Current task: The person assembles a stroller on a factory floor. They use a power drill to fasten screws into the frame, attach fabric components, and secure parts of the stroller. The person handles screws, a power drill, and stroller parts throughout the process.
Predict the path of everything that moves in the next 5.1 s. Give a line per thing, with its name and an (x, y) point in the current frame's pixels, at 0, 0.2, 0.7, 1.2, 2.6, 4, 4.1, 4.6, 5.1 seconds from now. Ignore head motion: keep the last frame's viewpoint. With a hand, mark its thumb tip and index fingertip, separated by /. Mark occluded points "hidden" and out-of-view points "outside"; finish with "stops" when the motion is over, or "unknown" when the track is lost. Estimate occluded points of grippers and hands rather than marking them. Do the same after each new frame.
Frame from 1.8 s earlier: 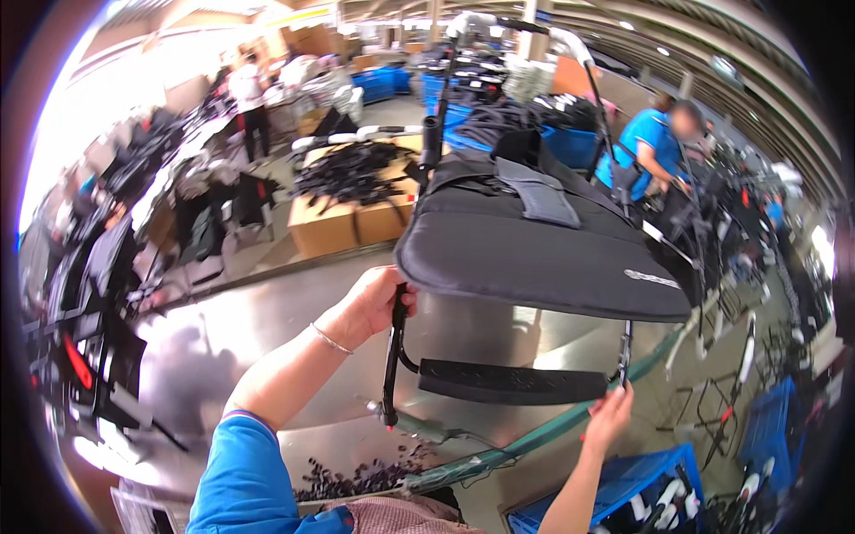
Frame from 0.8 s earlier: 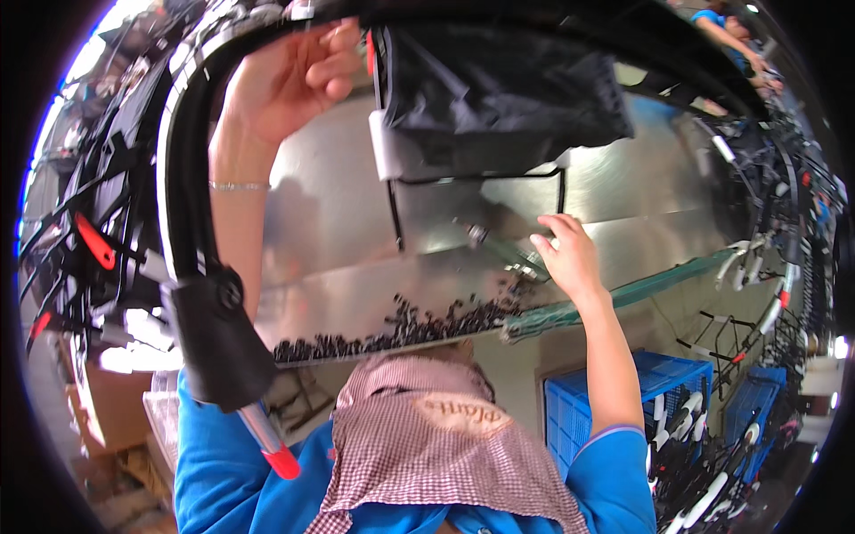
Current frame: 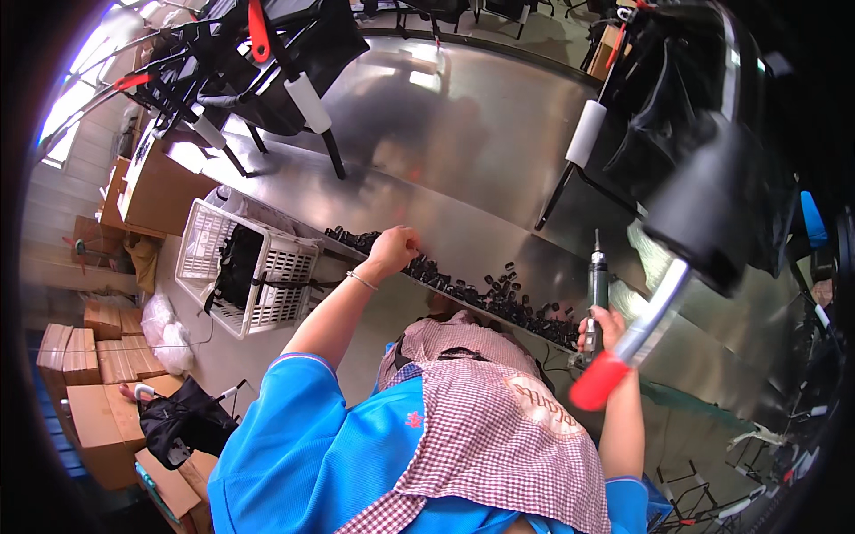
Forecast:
black stroller frame with fabric seat: (688, 147) (688, 147) (688, 147) (688, 147) (732, 146) (719, 134) stops
green power drill: (597, 294) (560, 293) (488, 284) (484, 283) (571, 292) (555, 289) (555, 286) (564, 294) (563, 296)
small black screw with cap: hidden hidden hidden (457, 206) (606, 201) (578, 203) (577, 201) (589, 205) (587, 207)
left hand: (416, 251)/(414, 244) (413, 250)/(414, 247) (420, 250)/(424, 250) (454, 198)/(455, 203) (655, 75)/(659, 59) (664, 56)/(663, 57) (662, 54)/(660, 53) (650, 70)/(658, 65) (670, 78)/(658, 61)
right hand: (594, 308)/(591, 311) (555, 308)/(554, 307) (474, 310)/(499, 283) (467, 308)/(493, 274) (543, 307)/(559, 301) (527, 305)/(548, 296) (524, 303)/(548, 294) (538, 306)/(555, 295) (536, 309)/(556, 294)

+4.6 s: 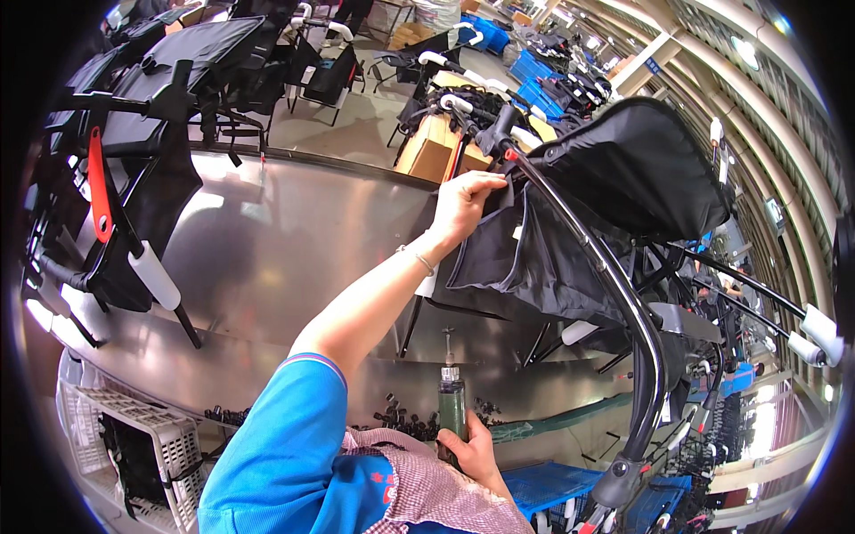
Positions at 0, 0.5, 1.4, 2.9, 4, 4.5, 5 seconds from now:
black stroller frame with fabric seat: (568, 240) (566, 238) (569, 237) (567, 244) (568, 241) (547, 242) (547, 242)
green power drill: (453, 411) (451, 411) (454, 404) (497, 283) (495, 286) (421, 426) (379, 449)
small black screw with cap: (448, 331) (445, 332) (451, 318) (503, 194) hidden hidden hidden
left hand: (492, 190)/(502, 184) (511, 192)/(502, 180) (499, 190)/(502, 180) (494, 207)/(499, 185) (487, 213)/(490, 187) (294, 399)/(298, 393) (282, 408)/(279, 407)
right hand: (440, 433)/(445, 414) (437, 433)/(444, 411) (442, 424)/(444, 404) (484, 301)/(481, 281) (519, 289)/(480, 275) (428, 451)/(410, 429) (377, 482)/(373, 453)

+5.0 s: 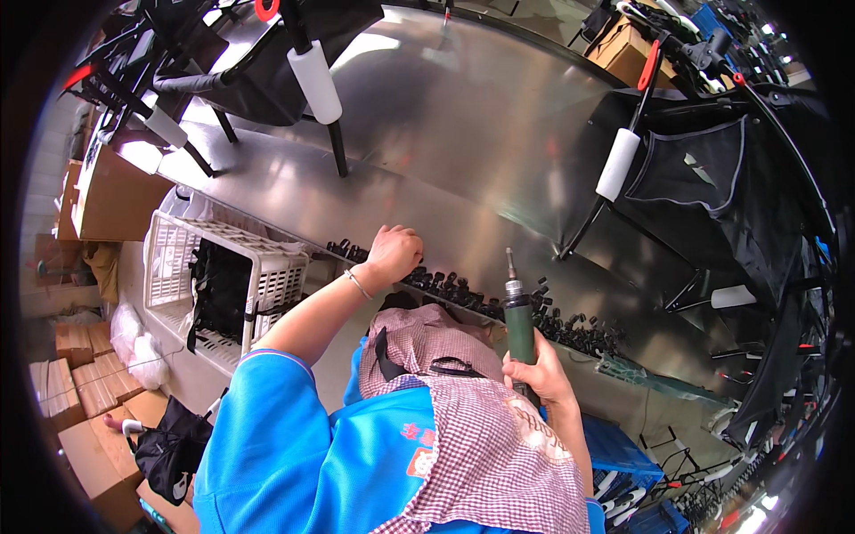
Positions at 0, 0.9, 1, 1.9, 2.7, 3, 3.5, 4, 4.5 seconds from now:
black stroller frame with fabric seat: (728, 187) (728, 187) (728, 187) (750, 202) (751, 191) (750, 197) (747, 196) (757, 195) (757, 195)
green power drill: (520, 331) (559, 344) (563, 345) (612, 325) (623, 311) (656, 276) (686, 206) (684, 200) (679, 198)
small black screw with cap: hidden (547, 249) (559, 249) (626, 244) (639, 219) (673, 181) (703, 119) (702, 111) (701, 109)
left hand: (420, 259)/(416, 258) (547, 243)/(545, 248) (568, 245)/(562, 251) (694, 123)/(684, 104) (685, 122)/(686, 111) (688, 118)/(689, 95) (677, 124)/(688, 105) (685, 120)/(689, 105) (680, 116)/(684, 108)
right hand: (503, 368)/(509, 334) (563, 394)/(537, 340) (561, 394)/(547, 337) (595, 364)/(595, 329) (611, 344)/(606, 313) (643, 308)/(639, 279) (688, 222)/(668, 217) (685, 211)/(661, 204) (681, 197)/(653, 190)

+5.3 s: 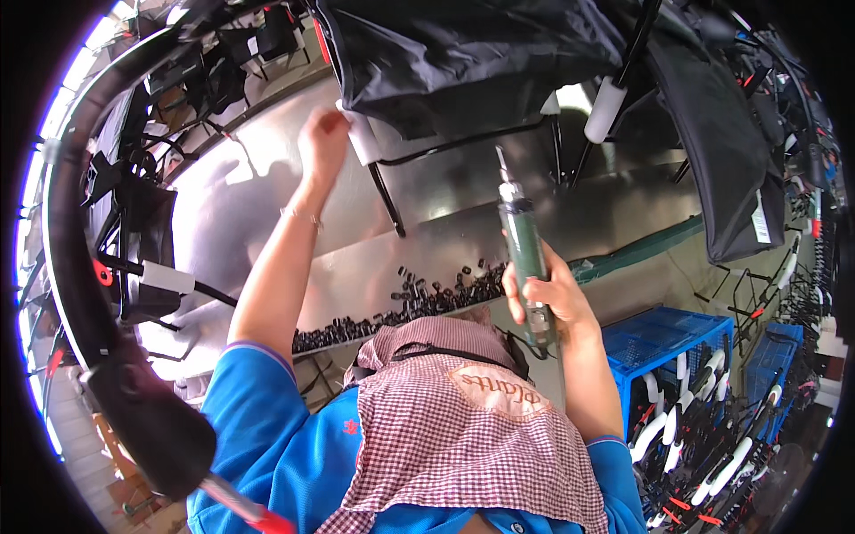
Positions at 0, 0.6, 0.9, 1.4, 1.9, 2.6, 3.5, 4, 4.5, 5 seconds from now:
black stroller frame with fabric seat: (454, 53) (458, 62) (458, 62) (458, 62) (458, 62) (458, 62) (458, 62) outside outside (359, 20)
green power drill: (524, 254) (525, 298) (519, 300) (477, 319) (471, 325) (576, 307) (561, 291) (577, 280) (570, 248) (590, 249)
small black screw with cap: hidden hidden hidden (426, 252) (432, 259) hidden (535, 212) (570, 199) (550, 161) (576, 156)
left hand: (349, 123)/(343, 116) (417, 297)/(419, 291) (429, 295)/(431, 294) (425, 250)/(426, 249) (432, 252)/(432, 260) (482, 241)/(491, 232) (530, 215)/(532, 210) outside (109, 133)/outside outside
right hand: (522, 291)/(511, 247) (525, 332)/(515, 302) (516, 335)/(512, 302) (463, 362)/(476, 307) (458, 371)/(473, 312) (556, 340)/(573, 301) (548, 330)/(562, 281) (562, 311)/(565, 275) (562, 288)/(557, 244) (580, 288)/(575, 236)

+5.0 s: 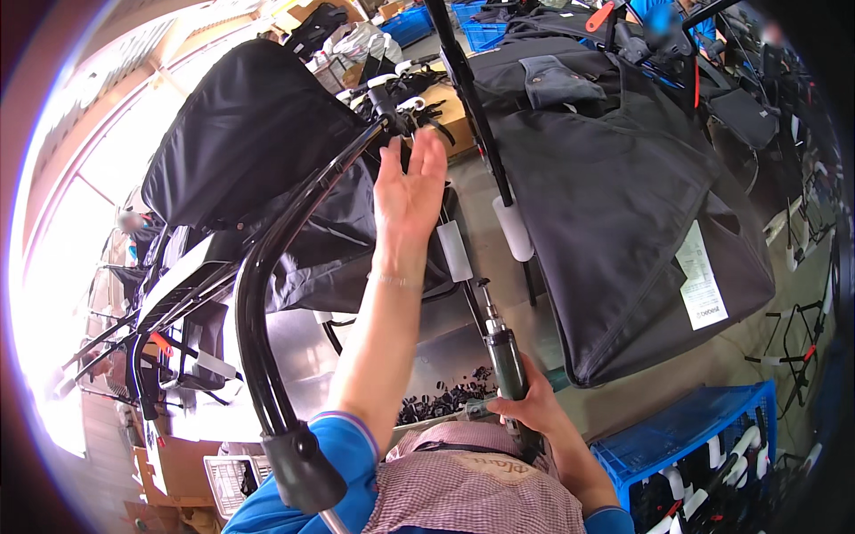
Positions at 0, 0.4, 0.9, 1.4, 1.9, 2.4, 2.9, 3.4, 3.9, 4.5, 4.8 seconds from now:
black stroller frame with fabric seat: (294, 214) (296, 212) (297, 210) (304, 205) (302, 208) (298, 209) (300, 215) (305, 202) (306, 198) (306, 207) (301, 210)
green power drill: (508, 370) (524, 375) (525, 377) (533, 384) (543, 385) (537, 390) (522, 384) (524, 383) (511, 380) (522, 381) (521, 375)
small black screw with cap: (484, 283) (503, 291) (506, 298) (514, 303) (528, 307) (518, 313) (497, 307) (503, 308) (485, 300) (499, 303) (495, 300)
left hand: (376, 157)/(395, 140) (366, 137)/(379, 135) (371, 147)/(378, 138) (389, 131)/(397, 118) (384, 143)/(388, 135) (382, 147)/(395, 145) (377, 165)/(372, 163) (385, 169)/(380, 170) (391, 165)/(385, 169) (382, 158)/(369, 156) (389, 154)/(380, 157)
right hand: (486, 409)/(498, 358) (502, 411)/(515, 365) (503, 416)/(518, 371) (510, 418)/(524, 381) (520, 422)/(538, 388) (514, 422)/(531, 389) (504, 419)/(517, 381) (503, 419)/(518, 382) (490, 418)/(505, 371) (502, 417)/(516, 372) (501, 412)/(514, 371)

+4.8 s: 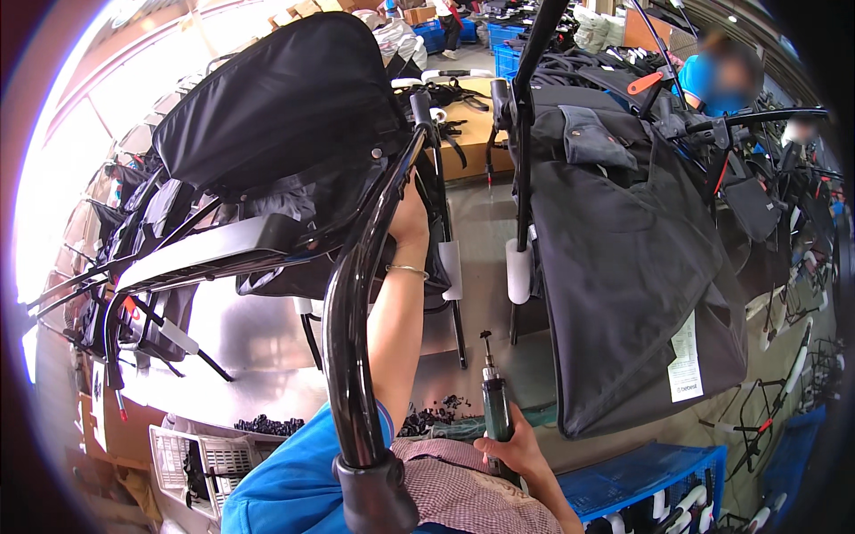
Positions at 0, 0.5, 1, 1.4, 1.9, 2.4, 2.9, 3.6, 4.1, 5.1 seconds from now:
black stroller frame with fabric seat: (307, 200) (305, 204) (302, 201) (300, 204) (306, 201) (307, 198) (282, 206) (299, 215) stops
green power drill: (497, 411) (499, 394) (442, 274) (429, 261) (441, 252) (428, 248) (385, 277) (463, 366) (486, 431) (465, 429)
small black screw with cap: (485, 335) (486, 314) (422, 184) hidden hidden hidden hidden hidden hidden hidden
left hand: (415, 168)/(405, 169) (432, 173)/(424, 171) (398, 177)/(395, 170) (392, 178)/(390, 170) (406, 170)/(405, 166) (404, 172)/(402, 168) (356, 187)/(354, 183) (398, 336)/(403, 327) (432, 403)/(434, 399) (429, 369)/(434, 366)
right hand: (474, 444)/(490, 405) (476, 426)/(493, 385) (414, 313)/(437, 266) (401, 291)/(424, 251) (428, 250)/(427, 254) (409, 234)/(411, 246) (361, 276)/(373, 278) (454, 390)/(454, 367) (475, 451)/(481, 426) (452, 461)/(463, 416)

